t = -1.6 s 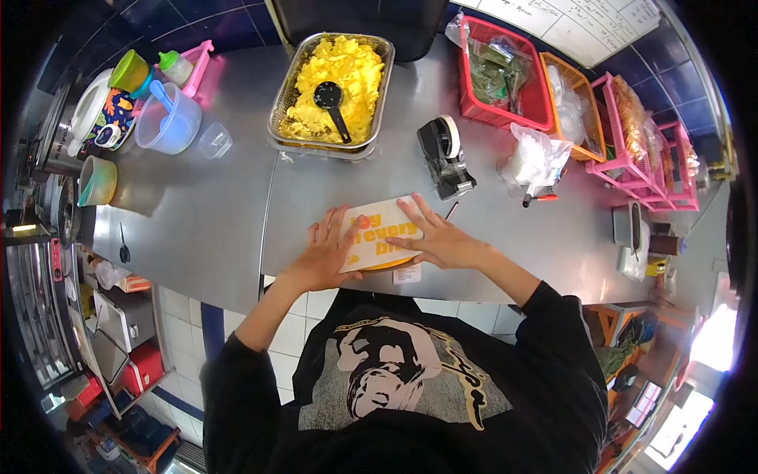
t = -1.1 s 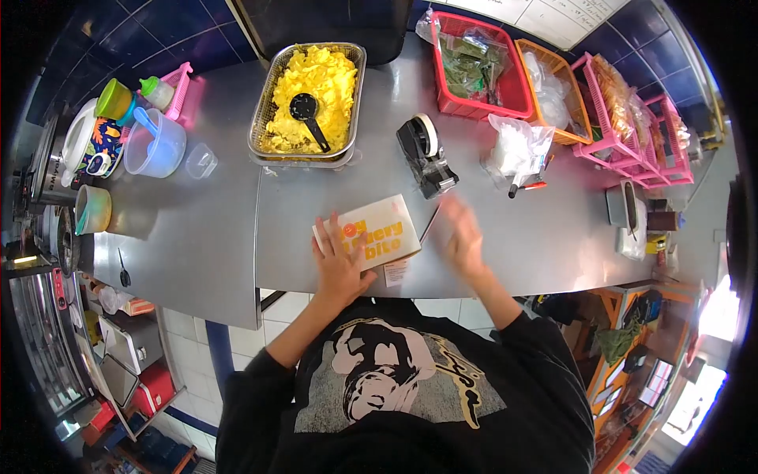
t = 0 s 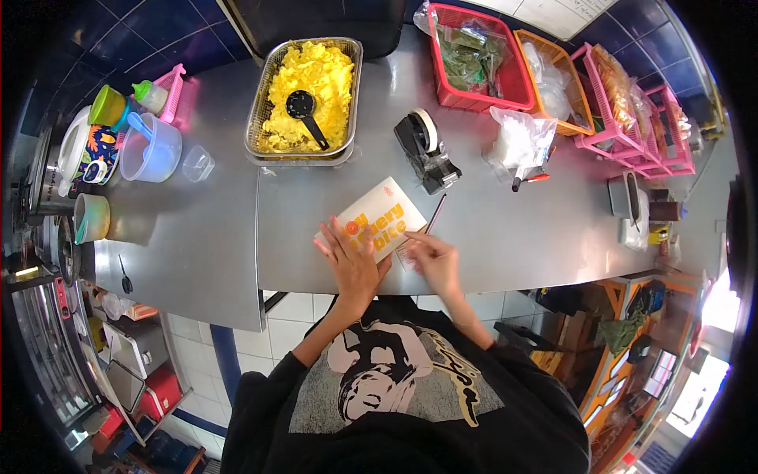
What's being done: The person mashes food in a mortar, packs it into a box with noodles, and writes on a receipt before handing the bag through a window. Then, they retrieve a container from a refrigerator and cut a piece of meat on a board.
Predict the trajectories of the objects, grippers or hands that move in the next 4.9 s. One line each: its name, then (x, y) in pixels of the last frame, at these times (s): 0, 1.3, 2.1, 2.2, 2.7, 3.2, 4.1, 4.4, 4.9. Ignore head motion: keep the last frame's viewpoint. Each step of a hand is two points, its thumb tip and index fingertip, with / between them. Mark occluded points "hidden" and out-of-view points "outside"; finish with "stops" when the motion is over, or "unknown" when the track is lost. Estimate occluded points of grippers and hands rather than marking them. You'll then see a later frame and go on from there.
paper receipt: (405, 256) (376, 230) (374, 228) stops
clear plastic carrier bag: hidden hidden hidden hidden hidden hidden (645, 224) (712, 271) (646, 352)
strip of clear tape: hidden hidden (414, 205) (382, 194) hidden hidden hidden hidden hidden
left hand: (387, 254)/(368, 223) (375, 248)/(372, 222) (374, 246)/(356, 219) (375, 246)/(359, 221) (399, 295)/(370, 227) (654, 428)/(650, 429) (628, 239)/(637, 215) (648, 263)/(651, 237) (639, 331)/(638, 327)
right hand: (411, 246)/(409, 233) (461, 170)/(469, 168) (416, 209)/(420, 200) (384, 215)/(388, 196) (595, 359)/(598, 347) (648, 437)/(639, 444) (650, 219)/(652, 217) (707, 275)/(707, 280) (651, 371)/(649, 376)

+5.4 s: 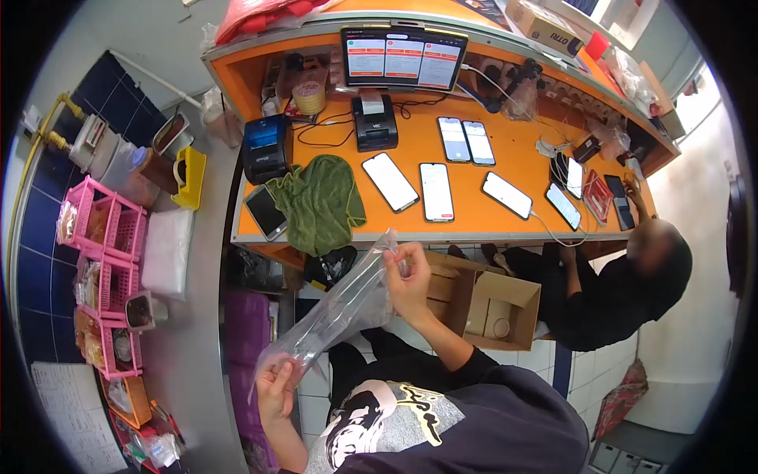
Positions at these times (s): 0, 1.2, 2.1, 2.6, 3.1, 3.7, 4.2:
clear plastic carrier bag: (335, 314) outside outside outside outside outside outside
left hand: (286, 363)/(283, 355) outside outside outside outside outside outside
right hand: (389, 252)/(398, 256) outside outside outside (198, 473)/(177, 469) outside outside

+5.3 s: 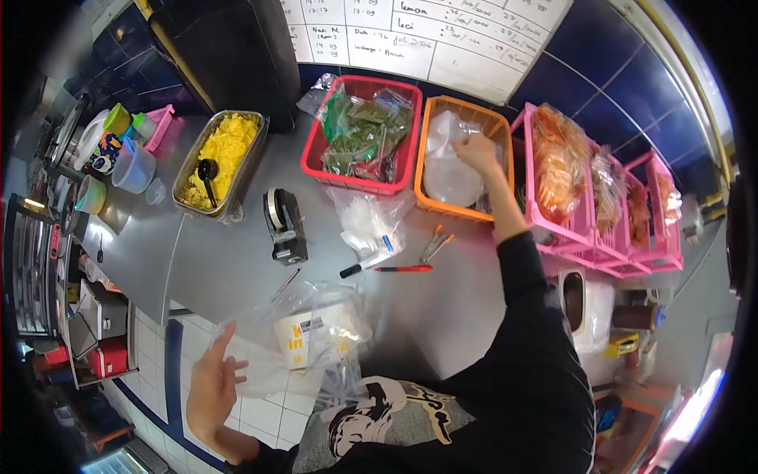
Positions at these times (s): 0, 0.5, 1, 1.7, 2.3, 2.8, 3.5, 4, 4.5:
white and yellow food box: (317, 335) (317, 335) (317, 335) (317, 335) (317, 335) (317, 335) (316, 357) (333, 322) (334, 326)
paper receipt: (321, 338) (321, 338) (321, 338) (321, 338) (321, 338) (321, 338) (312, 357) (335, 319) (327, 322)
clear plastic carrier bag: (302, 338) (293, 337) (291, 345) (239, 371) (235, 375) (217, 390) (246, 418) (291, 376) (297, 355)
small clear plastic packet: (462, 136) (457, 132) (502, 105) (277, 353) (283, 352) hidden hidden hidden hidden
left hand: (228, 364)/(233, 327) (225, 360)/(218, 325) (217, 369)/(211, 336) (205, 387)/(190, 356) (212, 385)/(183, 355) (205, 386)/(162, 364) (221, 387)/(172, 391) (359, 367)/(312, 334) (303, 331)/(302, 321)
right hand: (449, 142)/(459, 148) (455, 138)/(464, 138) (538, 119)/(532, 117) (286, 354)/(285, 349) (285, 354)/(273, 335) (257, 355)/(249, 340) (290, 411)/(258, 405) (239, 435)/(216, 429) (351, 392)/(362, 355)

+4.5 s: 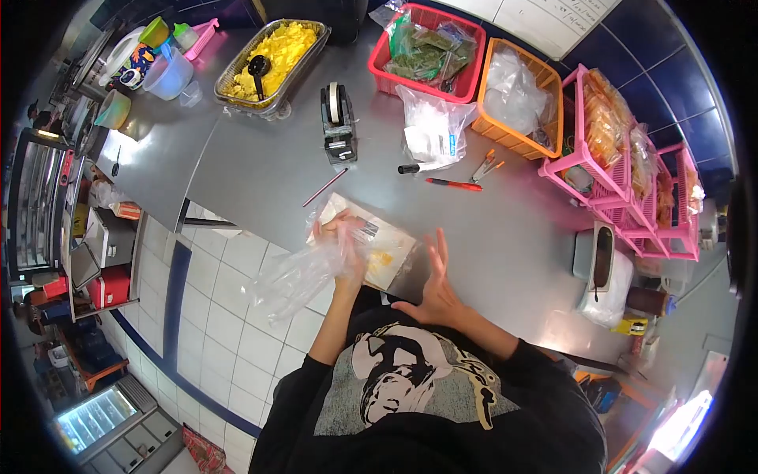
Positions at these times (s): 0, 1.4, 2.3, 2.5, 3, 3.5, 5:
white and yellow food box: (367, 243) (392, 257) (401, 250) (400, 249) (403, 247) (399, 233) (399, 233)
clear plastic carrier bag: (338, 255) (393, 258) (398, 260) (395, 260) (403, 270) (404, 281) (392, 259)
thin white cable tie: hidden hidden hidden (426, 140) (459, 141) (412, 245) (409, 235)
left hand: (350, 227)/(348, 217) (388, 249)/(386, 236) (407, 251)/(406, 249) (403, 251)/(403, 247) (400, 263)/(405, 252) (403, 260)/(408, 251) (389, 253)/(391, 240)
right hand: (392, 302)/(421, 250) (433, 150)/(433, 140) (419, 139)/(417, 124) (418, 138)/(419, 132) (476, 139)/(482, 135) (417, 248)/(417, 245) (407, 238)/(408, 237)

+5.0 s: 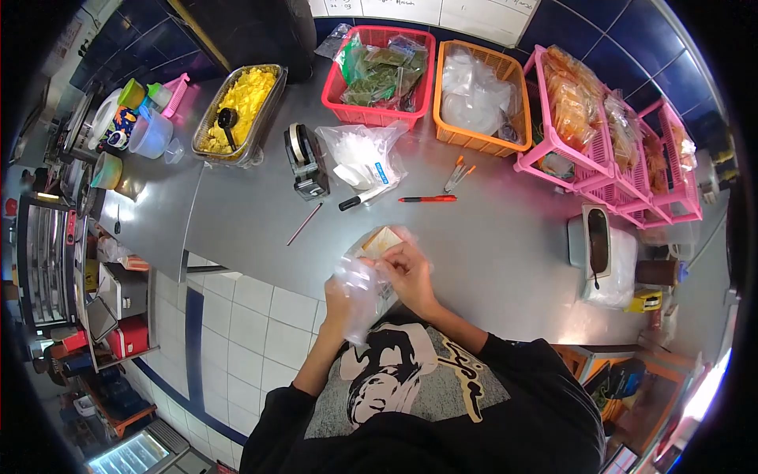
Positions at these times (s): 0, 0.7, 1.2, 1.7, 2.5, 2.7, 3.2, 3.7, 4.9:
white and yellow food box: (385, 255) (362, 281) (522, 385) outside outside hidden hidden outside hidden
clear plastic carrier bag: (370, 284) (344, 270) (511, 388) outside hidden hidden hidden hidden hidden
left hand: (367, 279)/(367, 266) (367, 267)/(368, 262) outside (617, 468)/(633, 456) (612, 452)/(622, 444) (613, 449)/(621, 443) (613, 450)/(623, 443) (616, 457)/(627, 449) (618, 444)/(639, 430)
right hand: (379, 263)/(381, 262) (398, 272)/(404, 263) (480, 391)/(476, 367) outside outside unknown

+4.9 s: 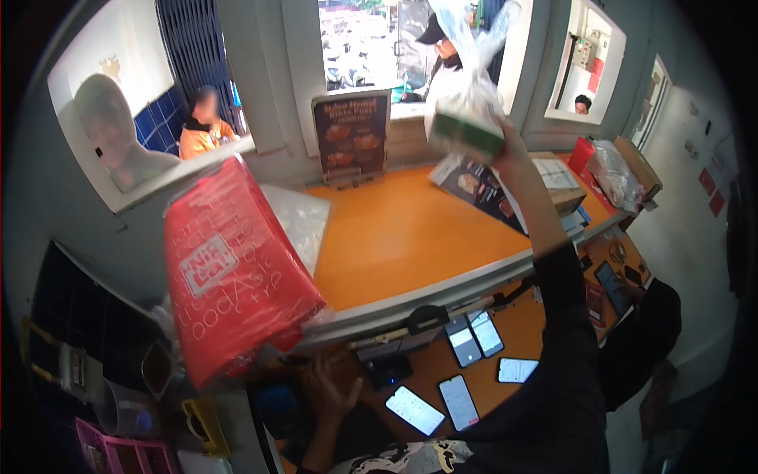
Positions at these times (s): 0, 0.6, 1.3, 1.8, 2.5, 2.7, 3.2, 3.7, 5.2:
white and yellow food box: (468, 124) (436, 104) (438, 105) (432, 137) hidden hidden hidden hidden hidden
clear plastic carrier bag: (471, 89) (436, 102) (437, 99) (432, 131) hidden hidden hidden hidden hidden
left hand: (359, 380)/(318, 352) (381, 367)/(359, 347) (381, 367)/(354, 344) outside/(234, 444) unknown
right hand: (489, 110)/(466, 111) (448, 85)/(447, 94) (461, 88)/(452, 106) (588, 113)/(579, 78) unknown

